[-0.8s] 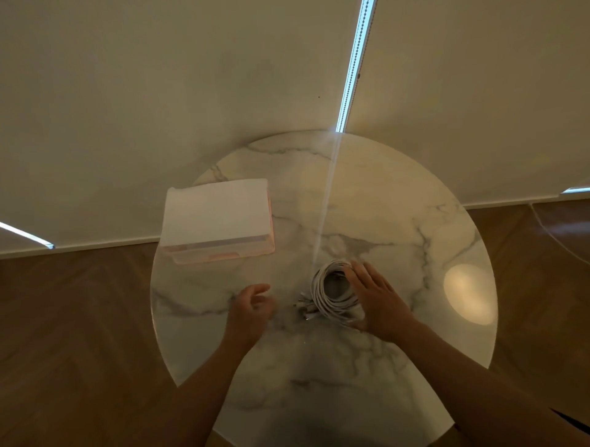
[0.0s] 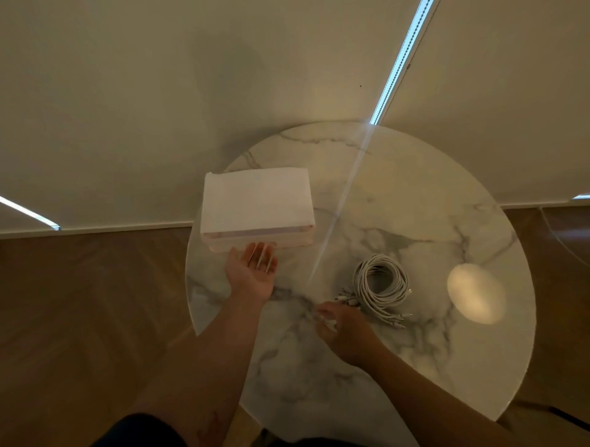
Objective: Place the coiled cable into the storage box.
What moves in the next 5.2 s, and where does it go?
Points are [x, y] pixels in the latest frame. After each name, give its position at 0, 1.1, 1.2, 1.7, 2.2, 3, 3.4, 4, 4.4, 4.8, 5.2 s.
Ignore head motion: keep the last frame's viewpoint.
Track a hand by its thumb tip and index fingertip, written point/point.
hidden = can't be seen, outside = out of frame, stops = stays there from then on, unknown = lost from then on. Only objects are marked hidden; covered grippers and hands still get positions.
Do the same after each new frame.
coiled white cable: [381, 285] [381, 285] [381, 285] [381, 285] [383, 284] [385, 282] [382, 270] [260, 250] [261, 261] [262, 263] [266, 264]
clear plastic storage box drawer: [259, 239] [261, 267] [262, 278] stops
left hand: [239, 247]/[259, 242] [236, 294]/[259, 292] [238, 298]/[260, 296] [307, 316]/[309, 313] [376, 305]/[366, 252] [382, 303]/[371, 252] [366, 298]/[367, 240] [248, 282]/[250, 222] [250, 284]/[252, 240] [263, 288]/[259, 247] [268, 289]/[258, 240]
right hand: [316, 322]/[315, 311] [351, 326]/[349, 313] [353, 330]/[351, 316] [384, 322]/[408, 275] [380, 316]/[393, 251] [390, 314]/[393, 257] [387, 300]/[392, 242] [269, 281]/[275, 219] [267, 281]/[272, 237] [263, 288]/[274, 238] [275, 281]/[276, 239]

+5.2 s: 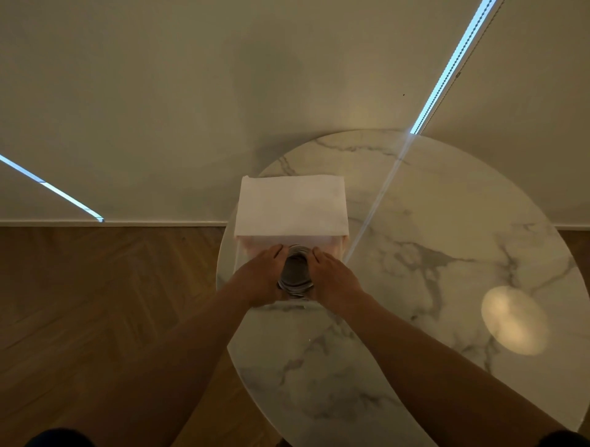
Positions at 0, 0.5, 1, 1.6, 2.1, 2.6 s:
clear plastic storage box drawer: [291, 300] [291, 300] [291, 300] [291, 265] [291, 257] [291, 248]
left hand: [297, 297]/[290, 246] [288, 281]/[281, 243] [254, 319]/[225, 250] [263, 296]/[253, 235] [258, 284]/[247, 234] [255, 263]/[241, 244]
right hand: [305, 289]/[308, 247] [318, 281]/[313, 256] [324, 317]/[355, 253] [328, 298]/[346, 238] [329, 283]/[342, 238] [333, 260]/[342, 248]

